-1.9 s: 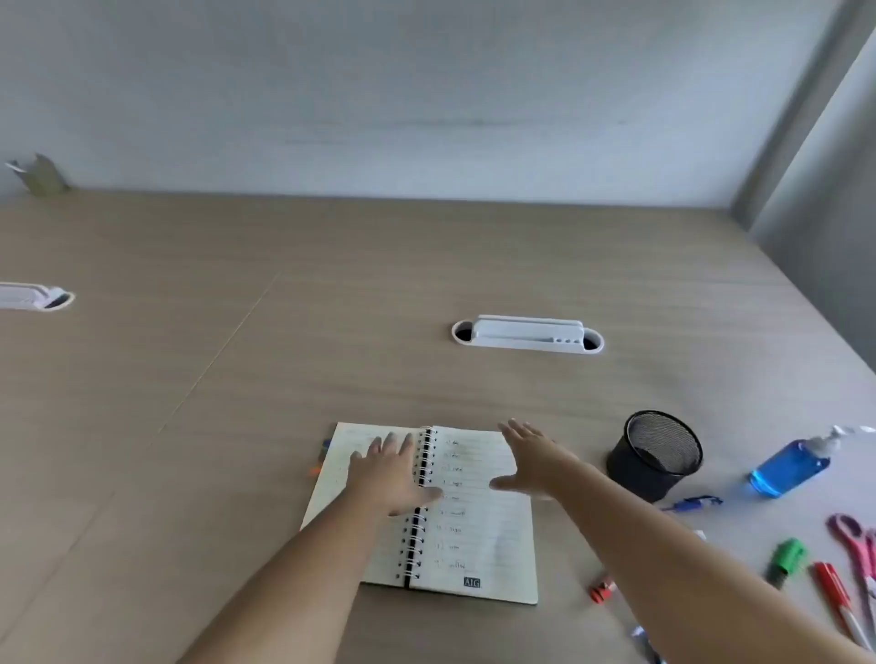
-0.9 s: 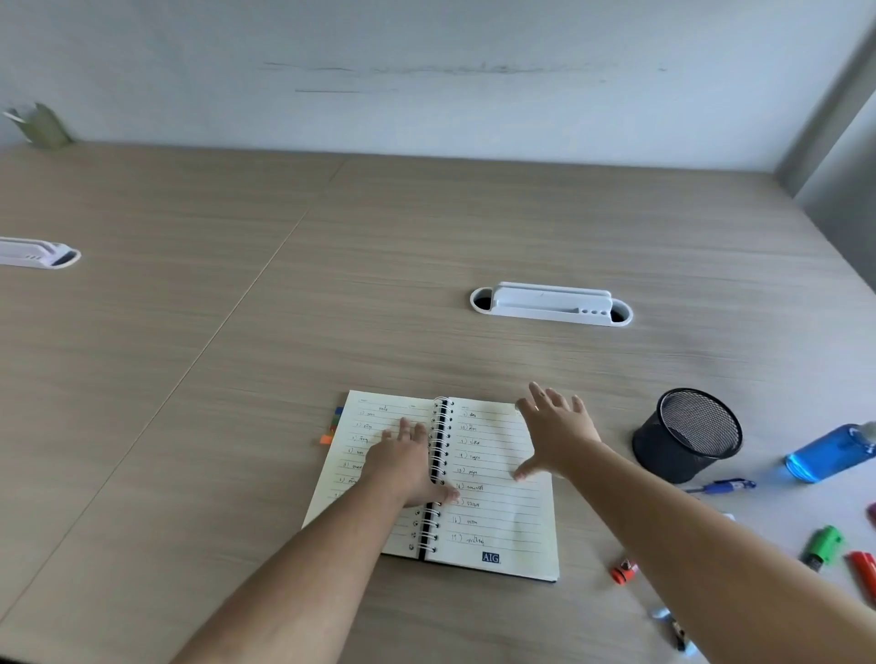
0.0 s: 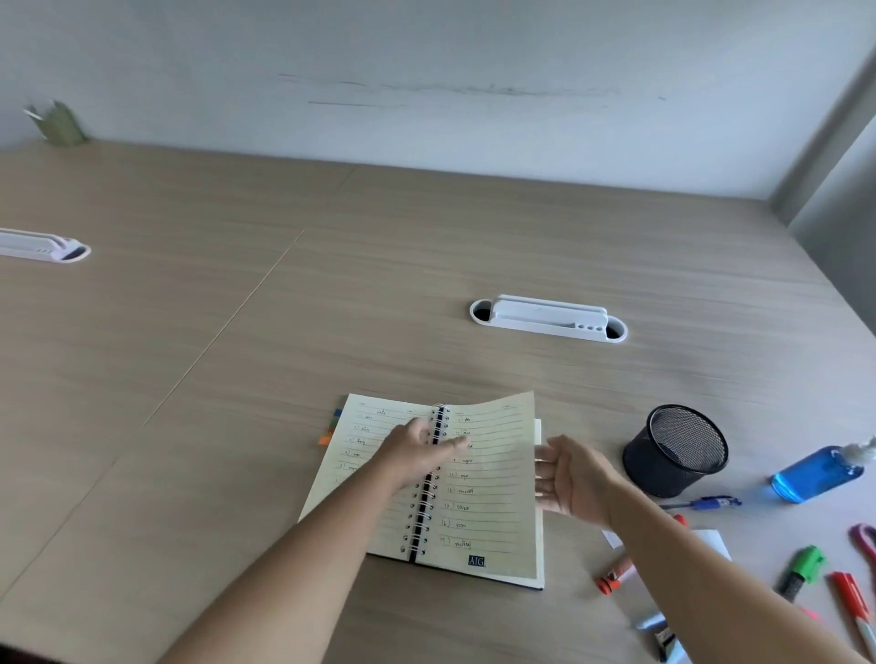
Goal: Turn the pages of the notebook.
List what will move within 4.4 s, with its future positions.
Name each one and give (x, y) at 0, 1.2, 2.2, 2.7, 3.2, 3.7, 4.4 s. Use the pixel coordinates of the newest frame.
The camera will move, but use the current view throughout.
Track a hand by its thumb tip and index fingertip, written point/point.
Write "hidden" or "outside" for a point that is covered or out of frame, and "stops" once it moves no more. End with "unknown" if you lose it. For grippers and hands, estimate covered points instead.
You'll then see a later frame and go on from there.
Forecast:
spiral notebook: (427, 485) (430, 485) (425, 483) (425, 486) (426, 484) (430, 477) (463, 367)
left hand: (472, 439)/(437, 428) (400, 504)/(411, 438) (414, 405)/(387, 413) (319, 437)/(326, 426) (406, 514)/(415, 459) (391, 556)/(391, 494) (426, 405)/(420, 362)
right hand: (541, 442)/(515, 457) (478, 483)/(500, 403) (427, 454)/(402, 448) (464, 507)/(481, 434) (458, 507)/(472, 456) (471, 568)/(485, 504) (498, 418)/(513, 375)

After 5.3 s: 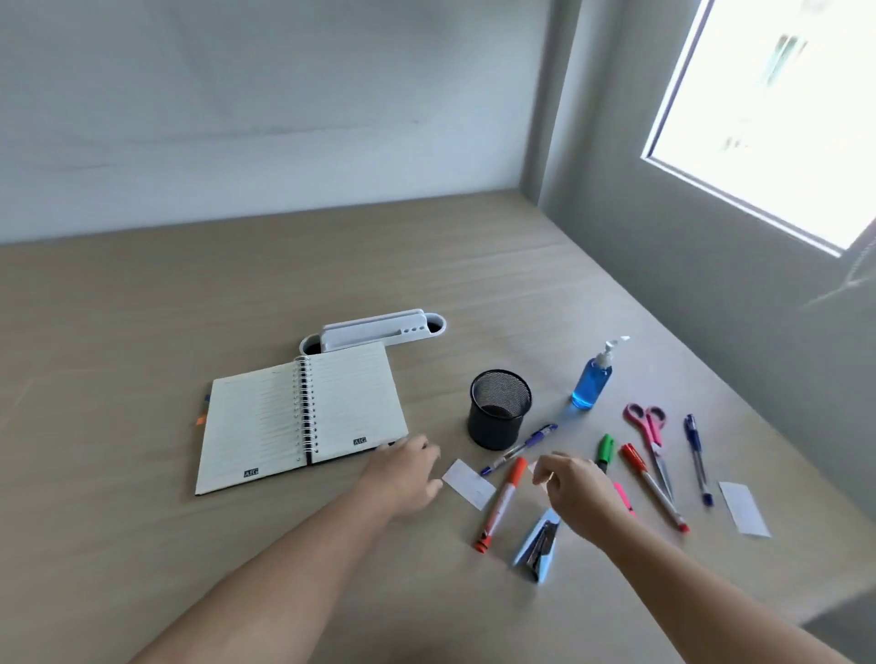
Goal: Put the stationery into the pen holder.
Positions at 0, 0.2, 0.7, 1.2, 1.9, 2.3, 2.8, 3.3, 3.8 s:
orange-capped marker: (501, 504) (501, 504) (495, 521) (462, 328) (483, 386) (502, 371) stops
light blue stapler: (539, 545) (539, 545) (559, 528) (538, 365) (498, 399) (496, 416) stops
blue ballpoint pen: (519, 449) (519, 449) (519, 449) (519, 449) (519, 449) (519, 449) (529, 442) (529, 443) (471, 331)
green-capped black marker: (602, 460) (602, 460) (602, 460) (602, 460) (602, 460) (602, 460) (600, 477) (604, 431) (542, 355)
left hand: (441, 477)/(434, 455) (501, 509)/(481, 499) (482, 537)/(476, 533) (476, 342)/(472, 348) (488, 385)/(476, 358) (486, 414)/(471, 410) (492, 461)/(499, 452) (519, 467)/(519, 462) (481, 340)/(484, 346)
right hand: (558, 477)/(535, 481) (573, 510)/(542, 499) (577, 520)/(555, 502) (549, 361)/(541, 346) (500, 386)/(491, 374) (582, 389)/(581, 398) (597, 450)/(622, 457) (594, 406)/(618, 420) (543, 347)/(549, 355)

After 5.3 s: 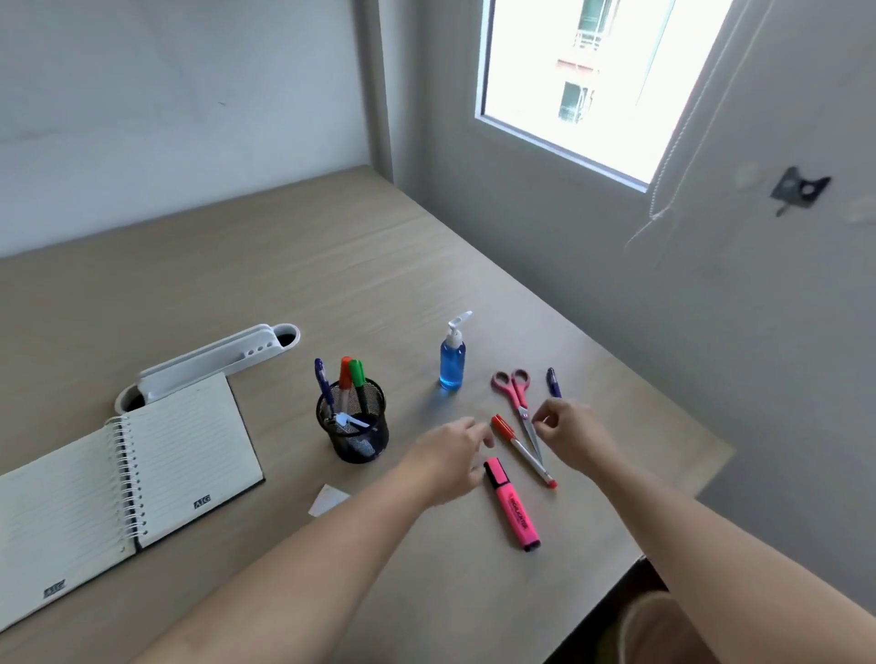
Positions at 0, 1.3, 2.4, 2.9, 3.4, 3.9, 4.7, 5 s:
pink highlighter: (512, 504) (340, 378) (358, 398) stops
red-capped slim marker: (524, 452) (387, 356) (367, 380) (367, 380) (367, 380) (367, 380) hidden hidden
pink-handled scissors: (520, 405) (520, 405) (520, 405) (520, 405) (522, 401) (490, 418) (284, 353) (295, 370)
blue ballpoint pen: (554, 387) (554, 387) (554, 387) (554, 387) (565, 404) (539, 399) (368, 377) (377, 385)
left hand: (484, 459)/(492, 438) (333, 362)/(346, 351) (333, 366)/(327, 359) (495, 396)/(487, 397) (527, 409)/(507, 415) (496, 434)/(496, 434) (294, 366)/(289, 354) (301, 380)/(298, 377)
right hand: (540, 423)/(533, 425) (387, 349)/(384, 355) (400, 364)/(394, 366) (580, 395)/(568, 396) (549, 394)/(566, 399) (530, 389)/(538, 401) (362, 372)/(368, 371) (369, 382)/(370, 375)

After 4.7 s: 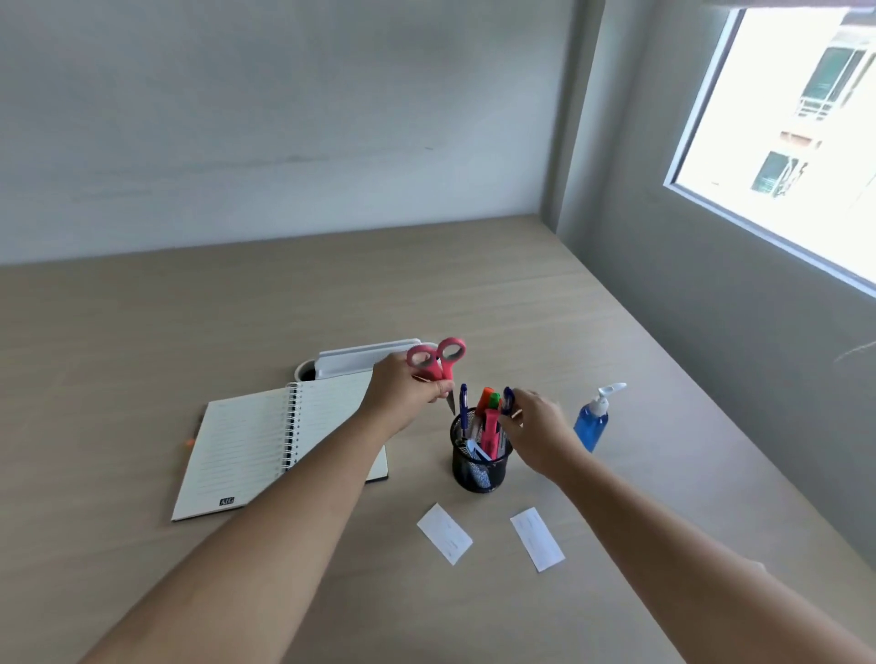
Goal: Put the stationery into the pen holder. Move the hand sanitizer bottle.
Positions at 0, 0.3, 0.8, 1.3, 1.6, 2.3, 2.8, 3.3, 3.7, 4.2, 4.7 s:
pink-handled scissors: (442, 374) (443, 390) (442, 363) (462, 413) (407, 337) stops
blue ballpoint pen: (505, 418) (508, 428) (508, 423) (506, 423) (439, 332) stops
black mesh pen holder: (480, 452) (480, 452) (480, 452) (480, 452) (480, 455) (465, 430) (426, 371) stops
blue hand sanitizer pump bottle: (591, 423) (591, 423) (591, 423) (591, 423) (591, 423) (591, 423) (591, 423) (591, 423) (591, 423) (589, 422) (516, 346)
left hand: (449, 388)/(449, 376) (448, 402)/(447, 398) (447, 373)/(447, 373) (473, 425)/(463, 421) (466, 432)/(445, 419) (440, 421)/(437, 421) (405, 363)/(404, 362) (407, 379)/(400, 377) (515, 424)/(512, 421) (612, 398)/(603, 395) (527, 316)/(525, 314)
right hand: (502, 412)/(507, 412) (503, 422)/(505, 416) (502, 419)/(507, 410) (503, 423)/(506, 410) (500, 428)/(510, 420) (489, 421)/(494, 421) (446, 354)/(449, 355) (462, 343)/(462, 354) (572, 467)/(570, 468) (578, 445)/(582, 413) (507, 360)/(514, 342)

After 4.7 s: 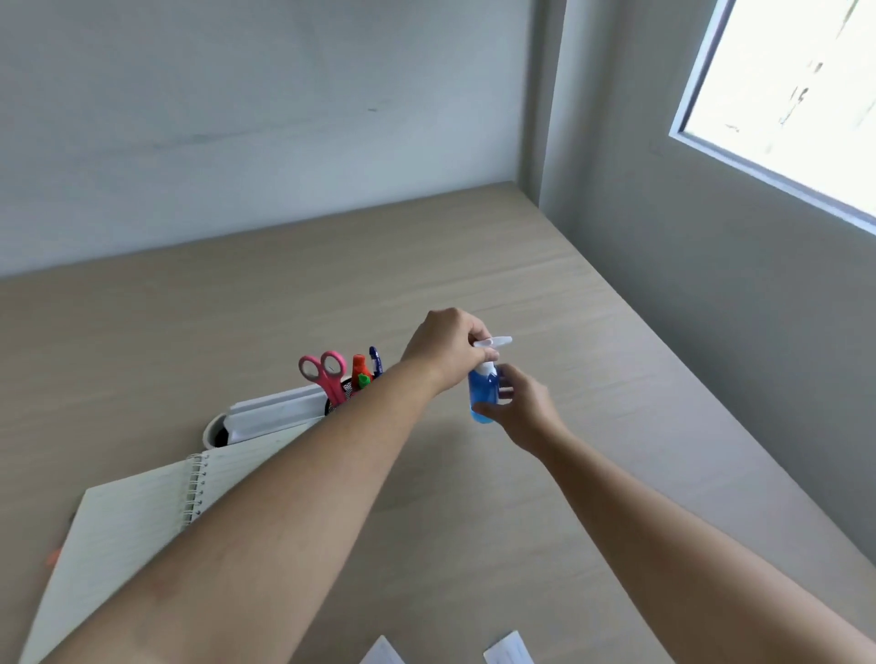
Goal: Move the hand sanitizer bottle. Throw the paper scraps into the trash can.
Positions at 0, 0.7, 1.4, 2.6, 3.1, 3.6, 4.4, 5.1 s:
blue hand sanitizer pump bottle: (483, 387) (463, 392) stops
white paper scrap: (382, 652) (382, 652) outside (476, 652) (556, 652) (639, 662) outside outside
white paper scrap: (509, 650) (509, 650) (509, 650) (518, 649) (592, 648) (674, 661) outside outside
left hand: (494, 354)/(491, 350) (471, 375)/(464, 348) outside/(366, 609) outside outside/(568, 663) outside outside outside
right hand: (474, 407)/(482, 379) (462, 428)/(478, 387) outside/(479, 601) (523, 657)/outside outside/(735, 644) outside/(805, 661) outside outside

